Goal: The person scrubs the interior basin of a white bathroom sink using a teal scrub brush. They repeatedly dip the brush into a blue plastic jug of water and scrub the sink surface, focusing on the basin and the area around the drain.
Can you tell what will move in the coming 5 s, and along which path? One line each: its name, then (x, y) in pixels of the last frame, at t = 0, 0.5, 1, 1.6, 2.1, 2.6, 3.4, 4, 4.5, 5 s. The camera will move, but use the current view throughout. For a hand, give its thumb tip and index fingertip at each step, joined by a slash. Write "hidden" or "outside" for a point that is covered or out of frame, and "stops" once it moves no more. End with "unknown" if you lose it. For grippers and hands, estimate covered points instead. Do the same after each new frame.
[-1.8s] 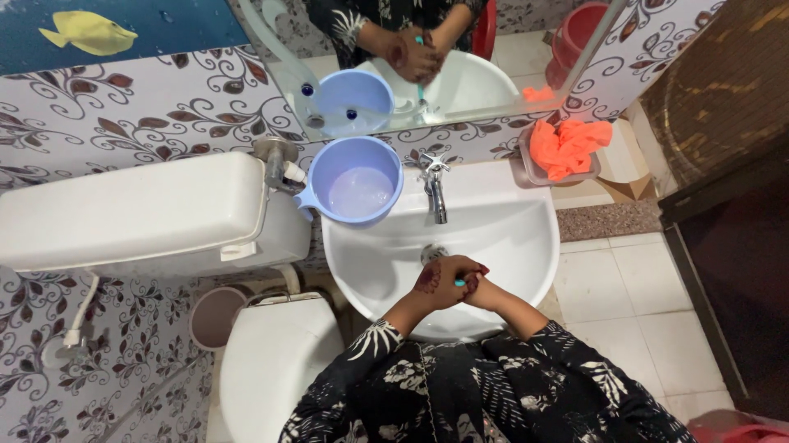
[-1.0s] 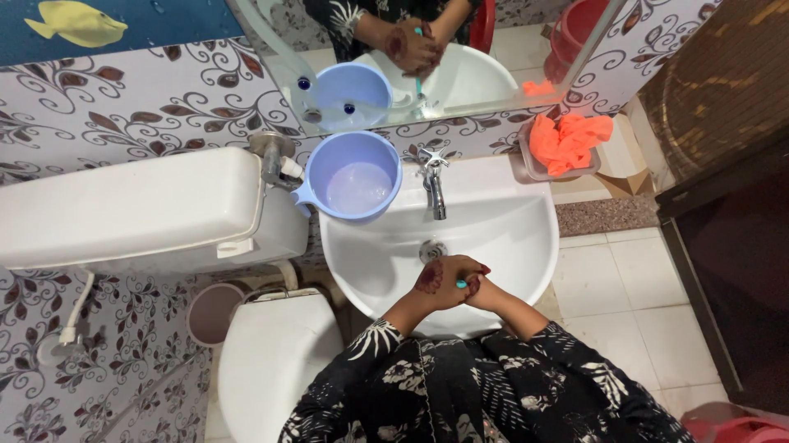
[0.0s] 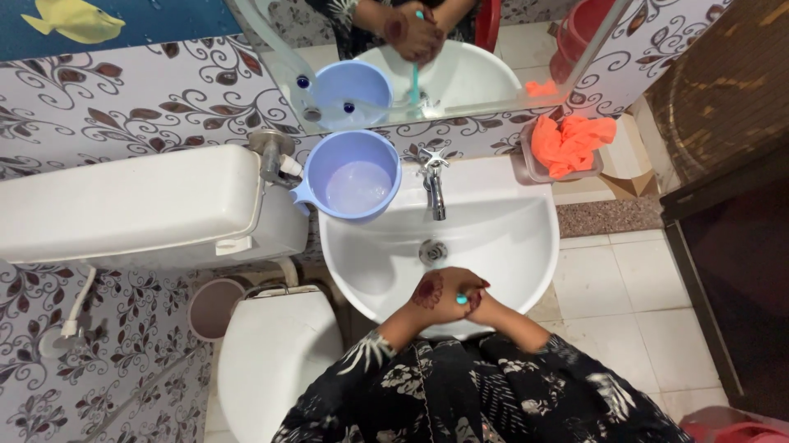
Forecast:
teal scrub brush: (461, 298) (453, 274) (458, 289) (457, 288) (465, 264) (469, 263) (488, 269) (469, 256) (461, 262) (447, 284)
left hand: (477, 297)/(486, 287) (477, 291)/(487, 278) (481, 295)/(485, 282) (485, 316)/(491, 291) (492, 302)/(491, 281) (484, 311)/(483, 274) (386, 269)/(386, 258) (383, 271)/(379, 262) stops
right hand: (447, 310)/(453, 285) (443, 301)/(456, 294) (449, 299)/(454, 285) (453, 314)/(444, 289) (458, 307)/(453, 283) (460, 294)/(454, 271) (521, 304)/(507, 294) (495, 274)/(487, 264) (483, 284)/(480, 278) (470, 300)/(465, 289)

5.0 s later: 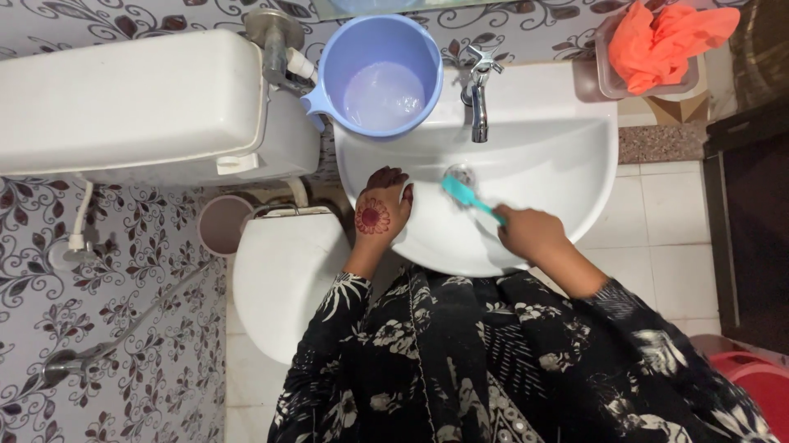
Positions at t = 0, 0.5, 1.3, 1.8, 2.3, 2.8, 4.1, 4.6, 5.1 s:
teal scrub brush: (477, 204) (483, 181) (473, 192) (447, 182) (447, 177) (419, 172) (433, 207) (435, 216) (468, 188)
right hand: (501, 223)/(496, 210) (507, 215)/(499, 201) (492, 226)/(502, 206) (474, 214)/(471, 199) (480, 208)/(469, 185) (461, 206)/(446, 181) (464, 229)/(458, 211) (466, 236)/(460, 216) (483, 224)/(481, 204)

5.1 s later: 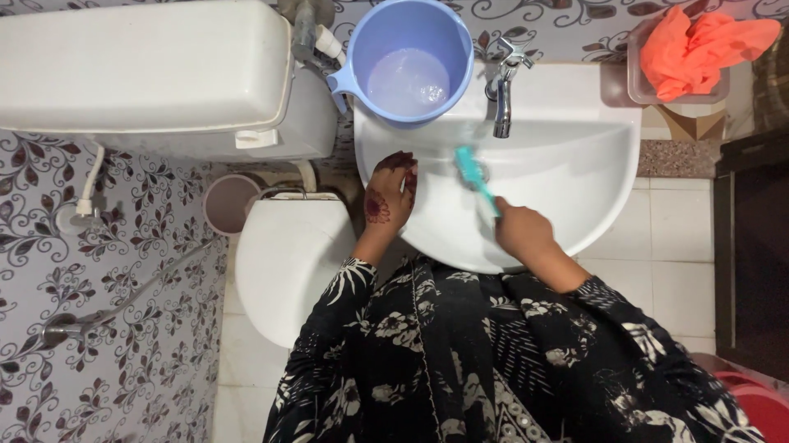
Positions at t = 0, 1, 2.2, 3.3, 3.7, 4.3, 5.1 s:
teal scrub brush: (481, 188) (447, 223) (490, 236) (508, 245) (458, 198) (485, 202) (495, 200)
left hand: (412, 174)/(414, 163) (415, 174)/(415, 167) (378, 173)/(389, 150) (378, 174)/(382, 153) (453, 210)/(452, 175) (491, 218)/(497, 201) (501, 224)/(505, 211)
right hand: (493, 226)/(492, 206) (486, 239)/(479, 223) (537, 247)/(512, 231) (558, 254)/(540, 242) (474, 216)/(471, 198) (488, 248)/(491, 212) (497, 230)/(496, 211)

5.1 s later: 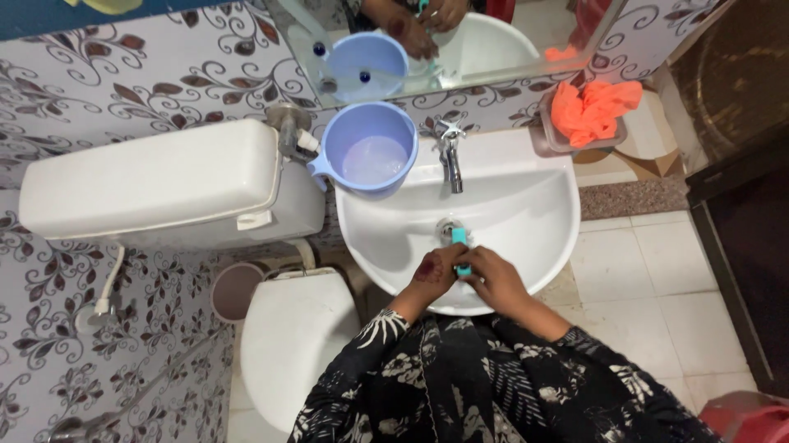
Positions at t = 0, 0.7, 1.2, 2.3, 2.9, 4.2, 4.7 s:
teal scrub brush: (461, 251) (470, 247) (491, 245) (475, 242) hidden (472, 265) (476, 288)
left hand: (471, 272)/(472, 260) (481, 270)/(479, 248) (359, 395)/(325, 387) (341, 345)/(326, 339) (488, 280)/(487, 238) (486, 264)/(487, 238) (488, 272)/(485, 248)
right hand: (467, 277)/(463, 260) (475, 272)/(469, 259) (497, 261)/(489, 252) (497, 256)/(485, 249) (480, 255)/(475, 251) (480, 253)/(477, 250) (491, 257)/(479, 262)

